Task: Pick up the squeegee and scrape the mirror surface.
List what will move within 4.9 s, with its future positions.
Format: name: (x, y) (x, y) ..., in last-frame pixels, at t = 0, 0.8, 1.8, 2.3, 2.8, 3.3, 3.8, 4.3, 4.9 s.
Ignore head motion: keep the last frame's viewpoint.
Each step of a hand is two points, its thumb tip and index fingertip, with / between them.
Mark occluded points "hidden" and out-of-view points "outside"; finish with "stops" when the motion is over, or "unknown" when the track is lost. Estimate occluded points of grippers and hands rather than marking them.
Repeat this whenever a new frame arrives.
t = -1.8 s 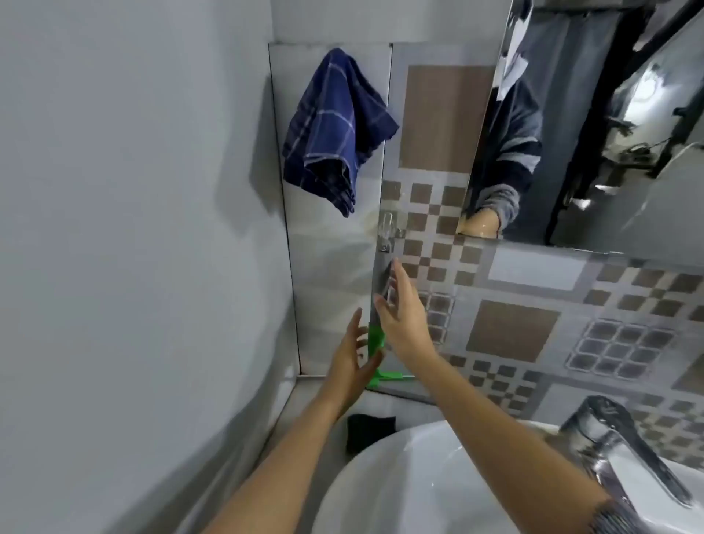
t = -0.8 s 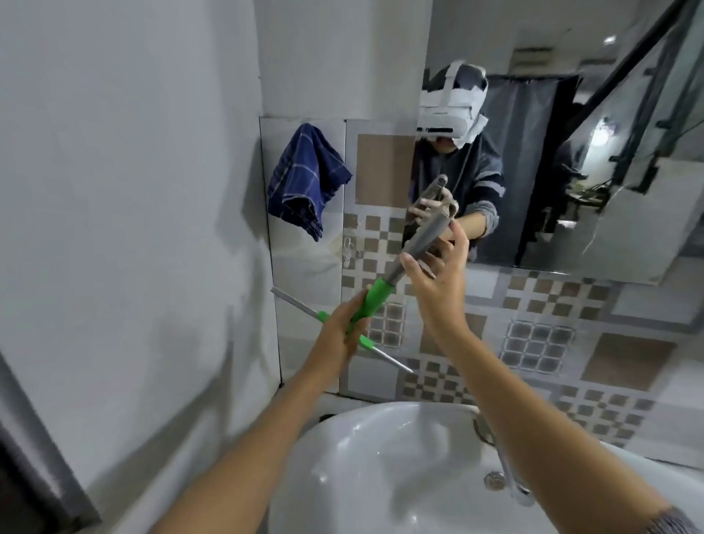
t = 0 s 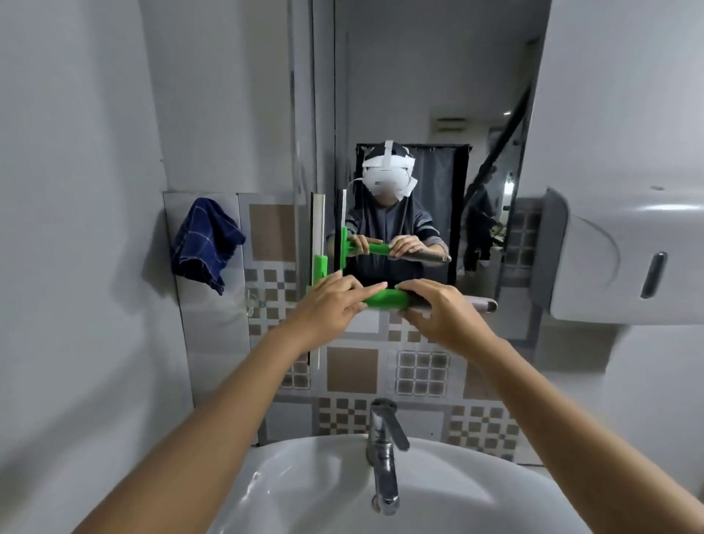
green and grey squeegee: (385, 298) (373, 70) (339, 17) (389, 17) (452, 20) (485, 46) (456, 108) (443, 120) (376, 135)
left hand: (363, 296)/(381, 269) (327, 161)/(291, 137) (342, 198)/(308, 170) (343, 198)/(307, 169) (344, 198)/(308, 169) (345, 200)/(308, 171) (328, 216)/(296, 184) (337, 211)/(306, 167) (332, 220)/(308, 174)
right hand: (402, 311)/(396, 285) (396, 78)/(390, 50) (365, 15)/(359, 7) (417, 22)/(412, 5) (484, 29)/(483, 1) (504, 76)/(503, 65) (457, 141)/(471, 131) (430, 144)/(441, 153) (357, 152)/(379, 161)

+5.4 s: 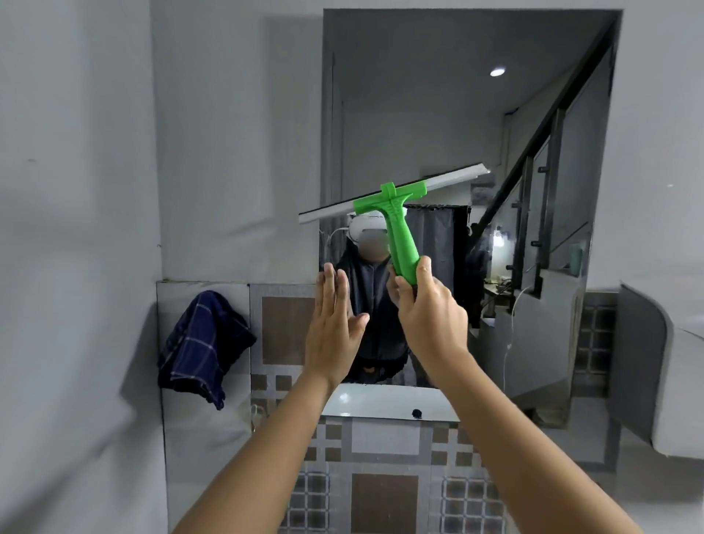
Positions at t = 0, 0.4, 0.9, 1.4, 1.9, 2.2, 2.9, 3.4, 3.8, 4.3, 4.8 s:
green and grey squeegee: (401, 242) (440, 240) (523, 256) (533, 303) (479, 331) (444, 325) (405, 323) (432, 316) (494, 325) (544, 362) (536, 389)
left hand: (366, 314)/(339, 268) (373, 327)/(340, 289) (374, 328)/(340, 285) (370, 331)/(340, 288) (361, 348)/(339, 302) (359, 353)/(341, 312) (365, 381)/(342, 342) (371, 392)/(338, 358) (375, 392)/(339, 356) (374, 391)/(342, 356) (354, 349)/(335, 311)
right hand: (403, 275)/(426, 250) (462, 263)/(470, 228) (552, 282)/(555, 252) (541, 337)/(558, 312) (457, 348)/(454, 367) (422, 342)/(422, 351) (400, 357)/(426, 333) (464, 378)/(477, 340) (521, 350)/(523, 312) (568, 402)/(578, 367) (541, 430)/(562, 405)

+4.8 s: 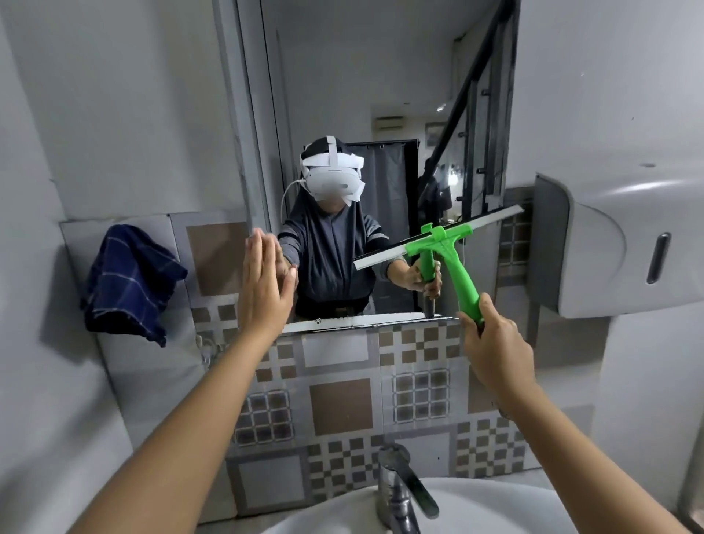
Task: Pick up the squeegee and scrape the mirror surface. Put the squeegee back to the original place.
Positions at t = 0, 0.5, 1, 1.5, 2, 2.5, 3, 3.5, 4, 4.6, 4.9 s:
green and grey squeegee: (461, 279) (428, 302) (360, 334) (335, 365) (341, 394) (314, 381) (278, 376) (211, 382) (194, 425) (200, 477) (205, 476)
left hand: (292, 268)/(266, 233) (282, 217)/(257, 171) (277, 220)/(257, 171) (279, 244)/(265, 200) (280, 268)/(267, 224) (284, 340)/(286, 301) (251, 401)/(266, 356) (204, 409)/(201, 374) (196, 454)/(182, 414) (208, 515)/(191, 468) (213, 508)/(197, 465)
right hand: (465, 312)/(483, 289) (411, 321)/(412, 342) (338, 354)/(336, 372) (318, 396)/(334, 386) (329, 431)/(344, 418) (332, 418)/(336, 382) (303, 378)/(290, 343) (222, 360)/(273, 302) (190, 414)/(223, 348) (195, 477)/(213, 411) (200, 476)/(217, 411)

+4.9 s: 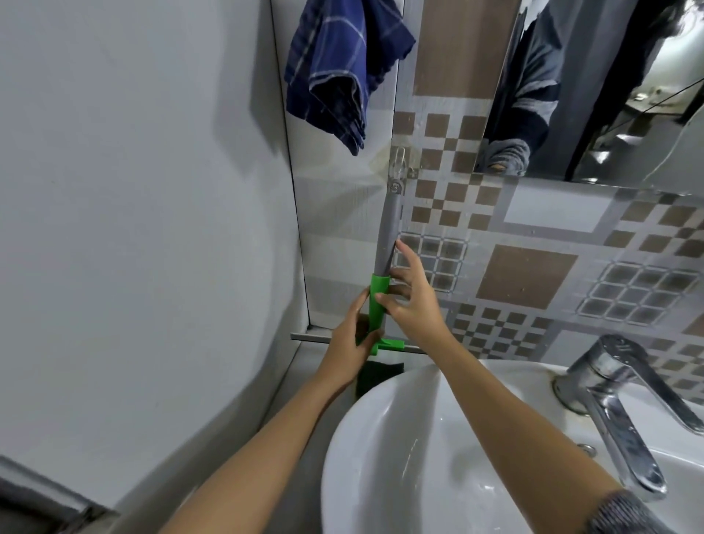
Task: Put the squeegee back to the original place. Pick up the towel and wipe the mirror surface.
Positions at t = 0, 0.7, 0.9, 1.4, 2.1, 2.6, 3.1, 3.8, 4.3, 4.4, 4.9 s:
blue plaid towel: (343, 66) (343, 66) (343, 66) (362, 54) (415, 73) (518, 192) (535, 233) (691, 206) outside hidden outside
left hand: (384, 327)/(369, 286) (321, 144)/(319, 121) outside outside outside (534, 93)/(589, 22) (561, 144)/(613, 86) (669, 138)/(671, 61) unknown
right hand: (378, 296)/(398, 241) (400, 175)/(418, 121) (397, 44)/outside outside outside (624, 75)/(606, 37) (630, 173)/(635, 119) outside unknown

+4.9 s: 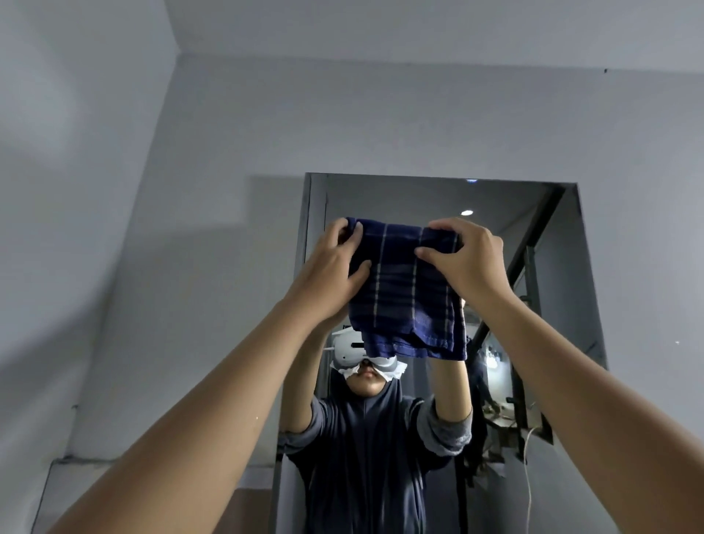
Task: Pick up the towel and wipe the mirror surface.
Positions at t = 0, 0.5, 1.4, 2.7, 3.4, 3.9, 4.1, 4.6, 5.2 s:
blue plaid towel: (407, 288) (388, 298) (349, 231) (373, 290) (517, 336) (483, 400) (411, 376) (436, 433) (541, 512)
left hand: (370, 258)/(359, 219) (367, 258)/(362, 217) (337, 335)/(317, 288) (338, 433)/(308, 375) (340, 450)/(308, 392) (339, 492)/(309, 431) (334, 519)/(309, 456) outside/(297, 498) (328, 524)/(300, 454)
right hand: (420, 246)/(427, 227) (394, 257)/(396, 227) (309, 221)/(338, 164) (326, 266)/(378, 224) (471, 321)/(503, 267) (452, 365)/(520, 350) (371, 354)/(430, 319) (378, 456)/(375, 377) (509, 471)/(579, 457)

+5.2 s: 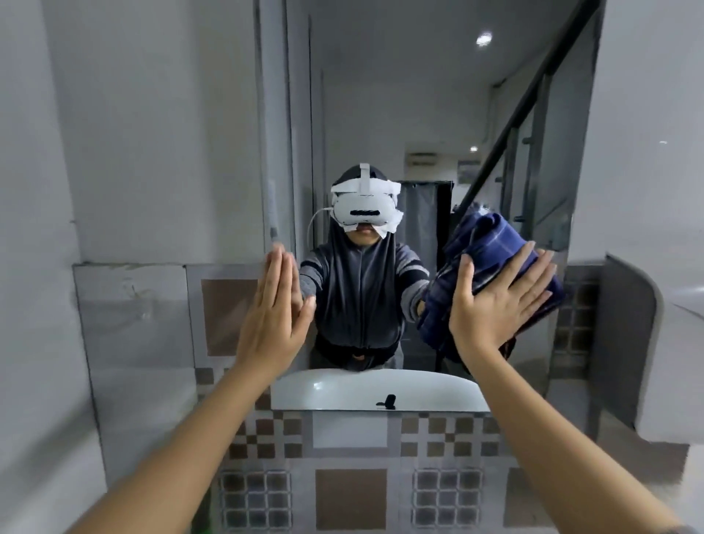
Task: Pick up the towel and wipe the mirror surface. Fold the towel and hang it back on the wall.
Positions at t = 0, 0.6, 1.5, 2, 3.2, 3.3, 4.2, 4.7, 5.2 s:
blue plaid towel: (487, 284) (325, 296) (427, 383) (310, 392) outside outside outside outside outside
left hand: (313, 297)/(285, 250) (302, 177)/(281, 125) (306, 268)/(288, 226) (261, 369)/(263, 359) (222, 440)/(237, 430) (214, 468)/(229, 461) outside outside (172, 510)/(185, 451)
right hand: (466, 256)/(530, 244) (282, 301)/(314, 249) (404, 359)/(463, 352) (267, 372)/(315, 341) (245, 447)/(233, 406) (241, 470)/(232, 444) (343, 464)/(331, 455) (316, 454)/(303, 446) (269, 478)/(268, 442)

